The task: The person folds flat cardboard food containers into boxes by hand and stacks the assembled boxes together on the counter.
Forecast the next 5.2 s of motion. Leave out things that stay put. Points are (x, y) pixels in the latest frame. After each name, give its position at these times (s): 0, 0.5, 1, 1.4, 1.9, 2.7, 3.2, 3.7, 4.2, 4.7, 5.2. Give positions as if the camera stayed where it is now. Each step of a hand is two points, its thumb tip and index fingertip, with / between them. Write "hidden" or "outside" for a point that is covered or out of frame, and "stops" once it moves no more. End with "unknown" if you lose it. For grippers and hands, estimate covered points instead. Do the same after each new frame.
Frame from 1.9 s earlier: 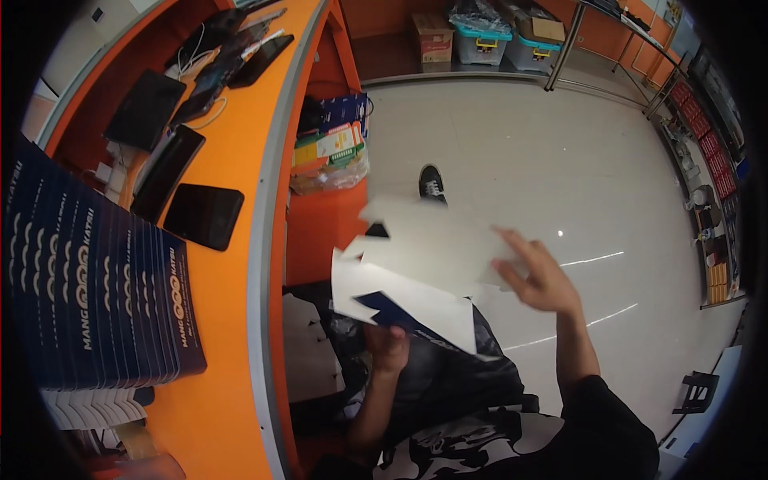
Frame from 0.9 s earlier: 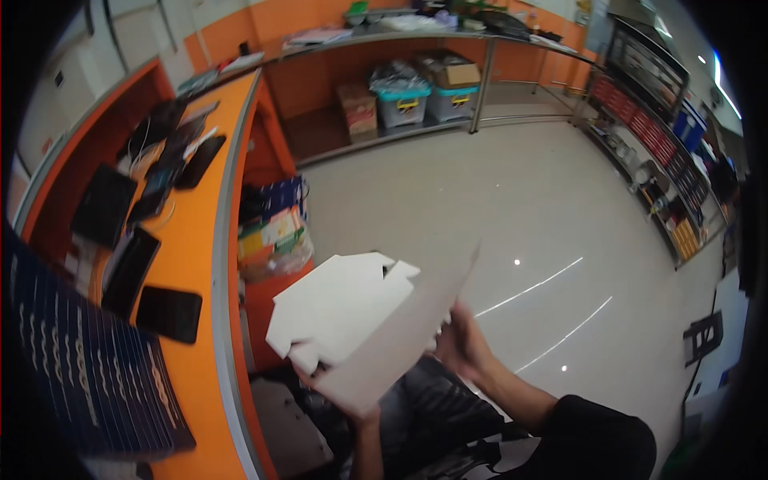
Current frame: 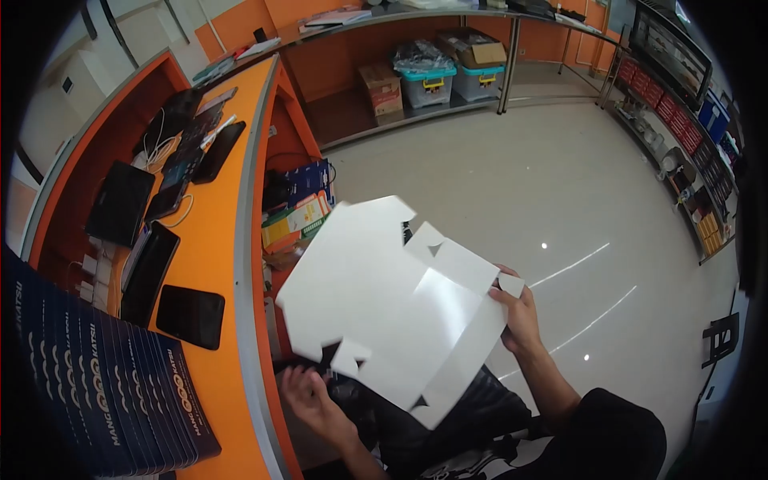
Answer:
navy and orange cardboard food box with white inside: (390, 310) (350, 318) (347, 328) (350, 334) (358, 321) (432, 267) (401, 282) (380, 300) (372, 312) (376, 313) (391, 315)
left hand: (314, 375)/(292, 369) (395, 338)/(392, 318) (423, 355)/(425, 342) (408, 351)/(417, 345) (454, 359)/(458, 354) (374, 369)/(428, 324) (394, 364)/(414, 321) (389, 343)/(408, 320) (412, 348)/(412, 326) (409, 345)/(418, 330) (412, 343)/(403, 329)
right hand: (488, 296)/(487, 271) (460, 391)/(427, 376) (460, 378)/(448, 368) (466, 382)/(455, 378) (471, 368)/(465, 362) (553, 271)/(528, 255) (509, 291)/(510, 263) (446, 377)/(428, 373) (455, 375)/(448, 376) (473, 387)/(470, 387) (465, 387)/(460, 384)

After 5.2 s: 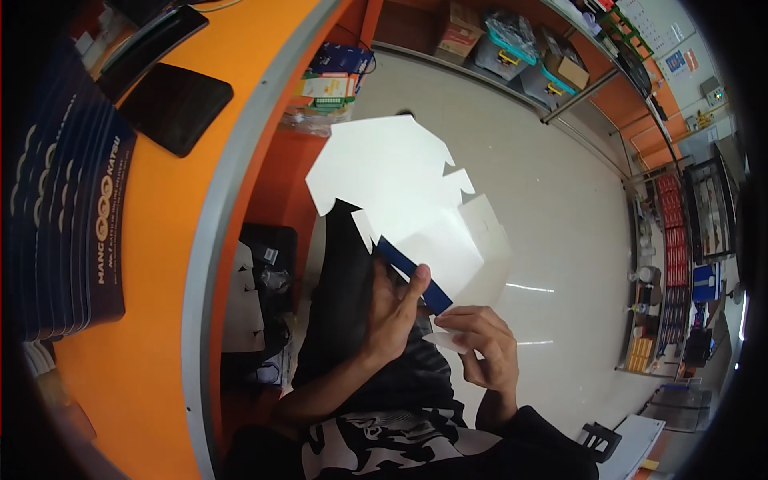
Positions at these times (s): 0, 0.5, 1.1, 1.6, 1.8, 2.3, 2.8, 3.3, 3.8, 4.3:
navy and orange cardboard food box with white inside: (414, 222) (422, 213) (425, 213) (449, 208) (470, 220) (469, 285) (492, 274) (497, 289) (382, 275) (395, 263)
left hand: (424, 265)/(406, 245) (443, 284)/(419, 249) (439, 288)/(422, 267) (449, 305)/(435, 270) (463, 323)/(447, 273) (464, 327)/(447, 270) (452, 314)/(431, 263) (454, 319)/(437, 253) (332, 294)/(321, 248) (362, 342)/(312, 297)
right hand: (451, 341)/(459, 336) (461, 317)/(472, 304) (465, 311)/(464, 304) (457, 314)/(467, 319) (443, 325)/(461, 324) (468, 281)/(482, 268) (464, 299)/(477, 295) (447, 305)/(460, 312) (500, 263)/(505, 253) (483, 256)/(480, 249)

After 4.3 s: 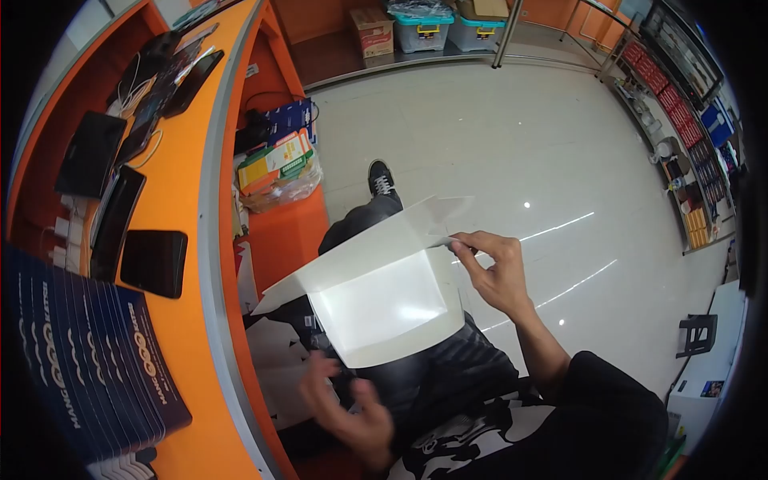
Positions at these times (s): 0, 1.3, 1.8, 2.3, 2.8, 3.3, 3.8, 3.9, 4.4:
navy and orange cardboard food box with white inside: (382, 294) (379, 302) (372, 308) (363, 306) (358, 301) (308, 188) (288, 220) (287, 228) (287, 238)
left hand: (367, 376)/(319, 354) (454, 320)/(437, 287) (454, 323)/(439, 290) (454, 320)/(434, 287) (346, 313)/(294, 291) (273, 212)/(289, 206) (276, 263)/(286, 251) (282, 268)/(289, 258) (292, 270)/(294, 271)
right hand: (459, 248)/(454, 242) (458, 284)/(456, 280) (451, 294)/(445, 281) (452, 297)/(452, 276) (461, 270)/(459, 270) (440, 303)/(438, 292) (425, 308)/(429, 302) (424, 306)/(429, 300) (420, 301)/(426, 295)

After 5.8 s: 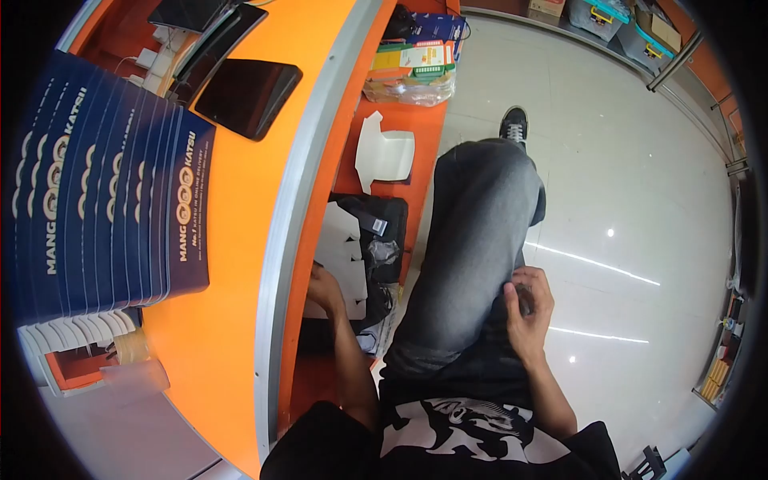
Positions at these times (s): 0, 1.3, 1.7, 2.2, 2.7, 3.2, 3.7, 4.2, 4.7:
navy and orange cardboard food box with white inside: (337, 258) (564, 198) (539, 213) (517, 182) (512, 168) (496, 169) (503, 169) (510, 172) (513, 172)
left hand: (301, 258)/(299, 257) (352, 231)/(394, 193) (479, 342)/(492, 261) (499, 286)/(498, 245) (492, 238)/(488, 208) (490, 251)/(466, 213) (512, 278)/(494, 234) (511, 279)/(497, 228) (515, 280)/(501, 227)
right hand: (507, 286)/(511, 281) (609, 283)/(611, 254) (586, 270)/(585, 250) (594, 245)/(622, 218) (498, 337)/(487, 313) (542, 291)/(536, 286) (538, 301)/(553, 277) (539, 304)/(544, 290) (538, 305)/(544, 287)

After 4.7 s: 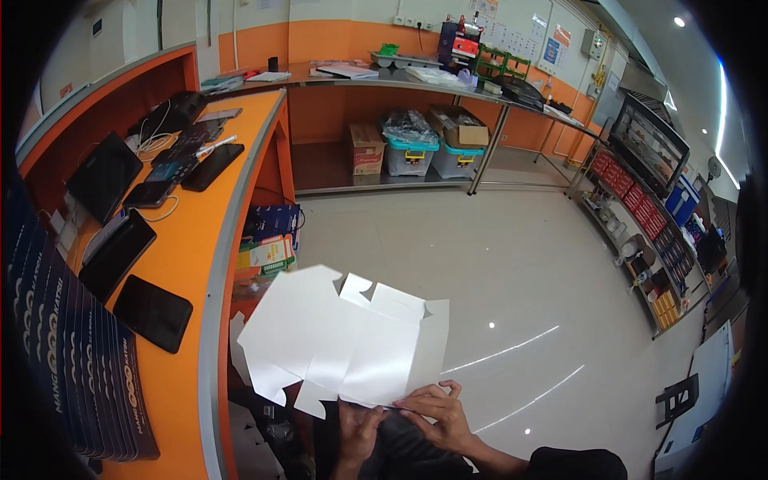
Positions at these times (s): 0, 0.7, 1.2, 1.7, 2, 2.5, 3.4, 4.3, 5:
navy and orange cardboard food box with white inside: (342, 342) (348, 336) (374, 295) (374, 298) (404, 339) (438, 321) (365, 387) (351, 404) (346, 378)
left hand: (378, 408)/(353, 380) (391, 412)/(373, 379) (419, 358)/(389, 332) (418, 364)/(384, 339) (423, 372)/(388, 334) (423, 369)/(386, 333) (320, 406)/(300, 372) (291, 419)/(283, 408) (425, 386)/(407, 364)
right hand: (401, 414)/(396, 402) (404, 418)/(409, 414) (420, 377)/(420, 374) (414, 374)/(417, 365) (383, 357)/(402, 338) (421, 348)/(428, 344) (431, 352)/(428, 341) (401, 382)/(407, 367) (415, 408)/(424, 381)

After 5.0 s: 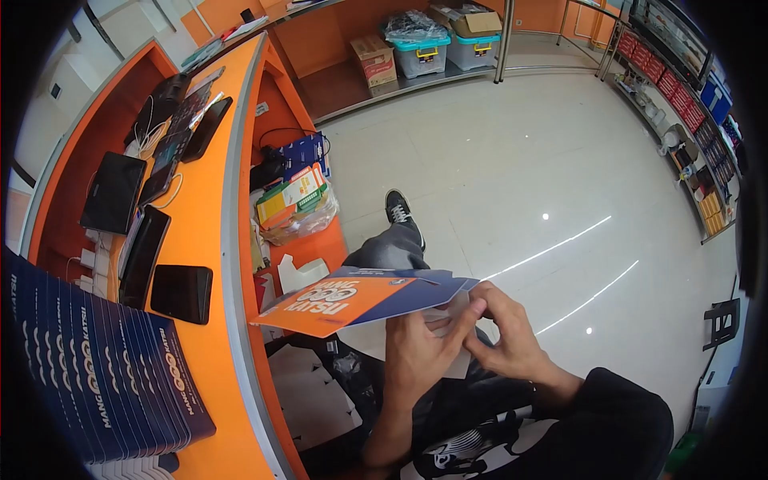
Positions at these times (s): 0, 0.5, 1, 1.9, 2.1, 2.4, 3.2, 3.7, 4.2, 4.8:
navy and orange cardboard food box with white inside: (378, 306) (372, 272) (360, 276) (361, 304) (359, 303) (354, 303) (366, 319) (373, 311) (374, 294) (383, 300)
left hand: (467, 304)/(444, 279) (440, 262)/(433, 250) (415, 249)/(412, 240) (415, 284)/(402, 262) (400, 283)/(390, 260) (400, 287)/(387, 262) (440, 310)/(431, 287) (447, 309)/(438, 288) (448, 307)/(437, 286) (456, 317)/(449, 301)
right hand: (460, 331)/(465, 299) (451, 343)/(464, 286) (462, 316)/(465, 302) (458, 324)/(455, 310) (468, 324)/(467, 312) (476, 321)/(476, 309) (462, 337)/(460, 324) (465, 333)/(463, 321) (462, 323)/(464, 311) (463, 314)/(461, 303)

